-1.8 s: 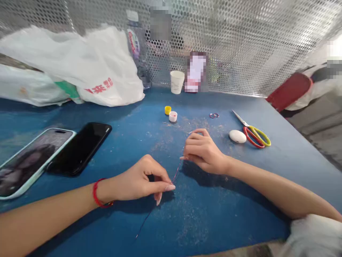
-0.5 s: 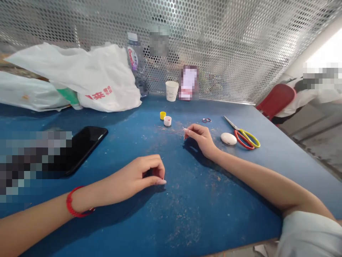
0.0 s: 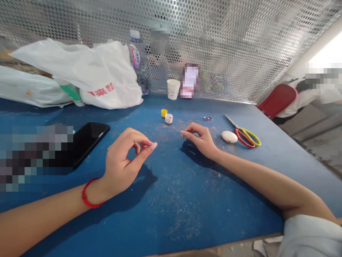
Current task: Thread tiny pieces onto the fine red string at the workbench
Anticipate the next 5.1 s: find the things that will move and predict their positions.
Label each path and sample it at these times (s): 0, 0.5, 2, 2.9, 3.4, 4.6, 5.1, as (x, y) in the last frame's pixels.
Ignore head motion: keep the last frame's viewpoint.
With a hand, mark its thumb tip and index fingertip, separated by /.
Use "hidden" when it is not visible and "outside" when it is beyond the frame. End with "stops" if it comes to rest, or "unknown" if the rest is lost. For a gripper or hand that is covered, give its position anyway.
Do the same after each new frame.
fine red string: (155, 147) (157, 151) (166, 168) (166, 171) (165, 171) (165, 181) (159, 177)
left hand: (153, 144)/(150, 147) (158, 142)/(152, 143) (170, 163)/(163, 168) (169, 168)/(166, 166) (169, 171)/(166, 168) (171, 174)/(159, 175) (169, 171)/(164, 154)
right hand: (181, 132)/(184, 137) (176, 149)/(181, 153) (165, 173)/(170, 170) (168, 170)/(166, 152) (169, 168)/(170, 164) (170, 170)/(170, 167) (168, 163)/(168, 161)

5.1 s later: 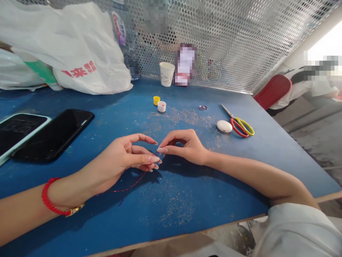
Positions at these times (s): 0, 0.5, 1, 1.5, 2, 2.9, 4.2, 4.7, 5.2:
fine red string: (150, 166) (152, 168) (153, 161) (152, 161) (150, 156) (151, 161) (149, 166) (150, 167) (152, 163)
left hand: (160, 160)/(155, 143) (161, 163)/(158, 158) (162, 160)/(157, 161) (161, 159)/(157, 161) (160, 153)/(156, 156) (161, 156)/(159, 158) (162, 168)/(154, 171) (161, 168)/(155, 171) (159, 167)/(153, 169)
right hand: (159, 152)/(160, 150) (161, 153)/(159, 146) (163, 140)/(162, 143) (159, 153)/(160, 151) (159, 147)/(163, 149) (156, 145)/(160, 149) (159, 163)/(161, 163) (157, 159)/(162, 163) (160, 148)/(161, 154)

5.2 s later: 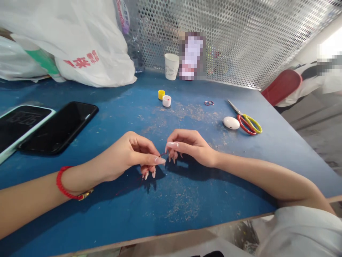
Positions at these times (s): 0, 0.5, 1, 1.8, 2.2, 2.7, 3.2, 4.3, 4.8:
fine red string: (159, 158) (157, 179) (162, 188) (160, 168) (162, 166) (164, 170) (162, 180) (160, 166) (159, 162)
left hand: (167, 163)/(160, 164) (159, 185)/(154, 187) (164, 196)/(156, 202) (162, 169)/(158, 180) (160, 172)/(156, 183) (161, 174)/(157, 183) (167, 187)/(159, 186) (160, 172)/(155, 177) unknown
right hand: (168, 144)/(168, 150) (166, 180)/(166, 176) (169, 201)/(174, 190) (163, 164)/(169, 171) (161, 164)/(173, 172) (162, 158)/(172, 171) (174, 182)/(169, 182) (173, 159)/(167, 163) (161, 160)/(169, 166)

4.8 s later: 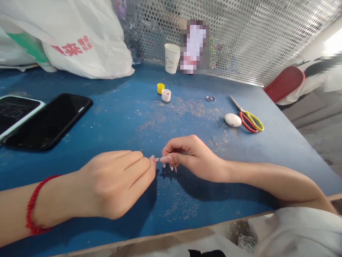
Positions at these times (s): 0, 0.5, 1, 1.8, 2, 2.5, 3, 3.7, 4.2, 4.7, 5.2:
fine red string: (157, 160) (162, 147) (158, 143) (156, 145) (160, 149) (163, 178) (165, 173) (203, 137) (202, 135) (214, 146) hidden
right hand: (160, 159)/(167, 164) (166, 140)/(167, 145) (172, 147)/(168, 140) (165, 162)/(156, 158) (165, 169)/(159, 162) (159, 200)/(162, 188) (209, 175)/(175, 169) unknown

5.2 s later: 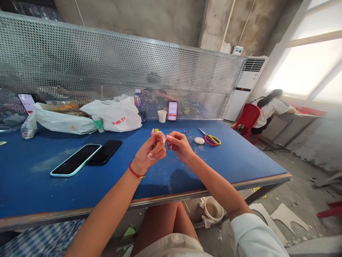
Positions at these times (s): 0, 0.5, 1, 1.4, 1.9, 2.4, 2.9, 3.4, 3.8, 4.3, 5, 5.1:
fine red string: (166, 138) (166, 145) (163, 141) (162, 141) (163, 140) (165, 139) (164, 137) (165, 135) (164, 135) (163, 137) (172, 145) (171, 145)
left hand: (154, 129)/(161, 142) (175, 152)/(175, 168) (179, 147)/(177, 158) (172, 143)/(164, 151) (178, 149)/(176, 148) (178, 149)/(178, 146) (173, 140)/(173, 138) (169, 138)/(171, 139) (161, 135)/(165, 143) (159, 136)/(157, 134) (180, 156)/(171, 164) (180, 156)/(170, 164)
right hand: (167, 137)/(168, 141) (165, 143)/(169, 144) (164, 137)/(165, 140) (161, 144)/(160, 136) (163, 140)/(164, 138) (165, 138)/(165, 138) (166, 135)/(165, 135) (166, 134)/(167, 135) (165, 135)/(164, 136) (167, 134)/(168, 136) (170, 140)/(171, 140) (170, 141)/(171, 140)

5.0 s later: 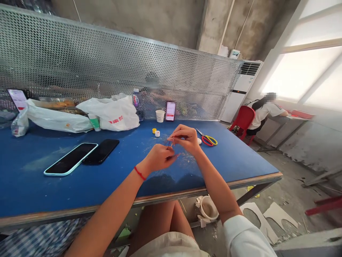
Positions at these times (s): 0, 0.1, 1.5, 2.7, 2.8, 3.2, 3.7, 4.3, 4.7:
fine red string: (170, 144) (169, 144) (160, 146) (162, 144) (163, 143) (165, 142) (164, 143) stops
left hand: (178, 155)/(169, 163) (178, 155)/(168, 163) (173, 148)/(171, 152) (174, 150)/(169, 157) (174, 150)/(169, 157) (173, 150)/(168, 156) (173, 149)/(167, 157) (174, 151)/(167, 157) (178, 156)/(175, 159)
right hand: (169, 139)/(169, 139) (169, 140)/(170, 139) (161, 150)/(162, 146) (161, 144)/(164, 140) (161, 144)/(167, 137) (162, 144)/(170, 136) (162, 148)/(168, 137) (163, 148)/(170, 139) (163, 145)/(161, 139)

